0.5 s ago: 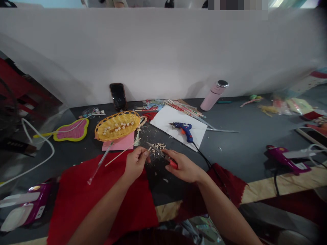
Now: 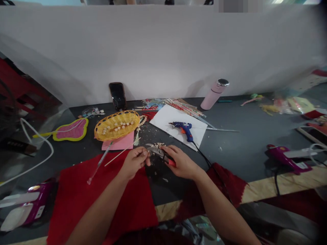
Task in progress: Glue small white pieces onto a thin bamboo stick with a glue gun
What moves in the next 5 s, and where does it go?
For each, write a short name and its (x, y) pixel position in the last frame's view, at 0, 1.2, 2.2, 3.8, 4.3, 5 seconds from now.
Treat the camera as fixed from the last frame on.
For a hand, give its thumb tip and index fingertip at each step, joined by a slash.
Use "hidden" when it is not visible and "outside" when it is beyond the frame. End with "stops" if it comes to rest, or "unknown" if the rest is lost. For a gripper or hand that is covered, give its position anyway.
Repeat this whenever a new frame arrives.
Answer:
blue hot glue gun: (184, 128) (184, 128) (184, 128) (184, 128) (192, 122) (184, 129)
red-handled cutters: (164, 157) (168, 150) (173, 149) hidden (222, 145) (222, 145)
thin bamboo stick: (139, 157) (133, 156) (128, 150) (124, 150) stops
left hand: (149, 151)/(148, 157) (143, 149)/(142, 151) (157, 136)/(157, 137) (144, 157)/(148, 156) (143, 158)/(148, 156) (157, 155)/(163, 152)
right hand: (169, 164)/(160, 148) (173, 155)/(169, 142) (176, 155)/(174, 142) unknown

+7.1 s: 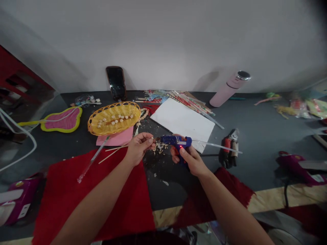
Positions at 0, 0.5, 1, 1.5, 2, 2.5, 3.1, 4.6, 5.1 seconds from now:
blue hot glue gun: (179, 142) (178, 142) (178, 142) (178, 142) (178, 142) (178, 142) (178, 142) (186, 134) (186, 134)
small white craft piece: (154, 140) (154, 140) (154, 140) (154, 140) (154, 140) (154, 140) (154, 140) (151, 147) (154, 147)
left hand: (153, 140)/(152, 137) (153, 140)/(152, 137) (153, 140)/(152, 137) (153, 140)/(152, 137) (153, 140)/(152, 137) (153, 140)/(152, 137) (153, 140)/(152, 137) (150, 148)/(150, 144) (152, 149)/(153, 146)
right hand: (181, 149)/(175, 139) (181, 149)/(174, 141) (181, 148)/(175, 138) (180, 149)/(176, 137) (181, 148)/(175, 138) (181, 149)/(174, 138) (180, 149)/(175, 140) (163, 152)/(159, 152) (160, 149)/(157, 147)

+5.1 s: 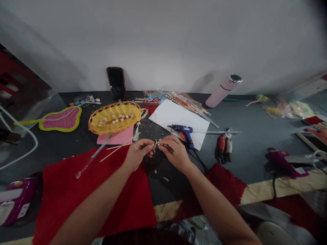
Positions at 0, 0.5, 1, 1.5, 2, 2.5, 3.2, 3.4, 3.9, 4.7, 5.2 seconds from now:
left hand: (153, 146)/(153, 144) (154, 147)/(154, 145) (154, 147)/(154, 145) (154, 148)/(155, 146) (154, 148)/(155, 146) (155, 148)/(154, 146) (150, 143)/(149, 141) (149, 143)/(148, 140) (151, 144)/(150, 141) (154, 147)/(154, 145) (154, 147)/(154, 146)

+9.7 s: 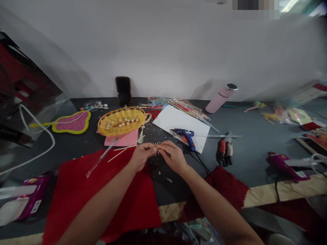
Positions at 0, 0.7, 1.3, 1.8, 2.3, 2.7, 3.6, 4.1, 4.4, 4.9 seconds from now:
blue hot glue gun: (186, 135) (186, 135) (186, 135) (186, 135) (186, 135) (194, 130) (196, 137) (180, 145) stops
left hand: (158, 149)/(157, 151) (159, 150)/(158, 153) (159, 150)/(159, 152) (156, 146)/(157, 147) (155, 145)/(156, 147) (154, 146)/(155, 147) (153, 146)/(154, 147) stops
right hand: (161, 150)/(156, 147) (161, 149)/(159, 151) (161, 152)/(158, 149) (171, 145)/(168, 139) (187, 143)/(191, 143) (195, 138)/(196, 138) (189, 145)/(187, 141) (180, 152)/(175, 156) stops

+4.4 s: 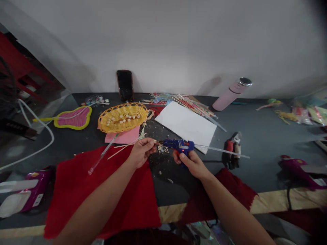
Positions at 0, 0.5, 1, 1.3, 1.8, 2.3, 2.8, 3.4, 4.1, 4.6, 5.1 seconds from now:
blue hot glue gun: (181, 146) (181, 146) (181, 146) (181, 147) (188, 143) (198, 134) (192, 134) (196, 136) stops
right hand: (181, 154)/(177, 159) (181, 155)/(176, 157) (181, 155)/(177, 157) (181, 154)/(177, 158) (194, 146)/(184, 149) (198, 133)/(197, 140) (190, 141)/(187, 139) (185, 144)/(187, 147) (186, 140)/(184, 140) (176, 147)/(168, 142) (172, 147)/(167, 145)

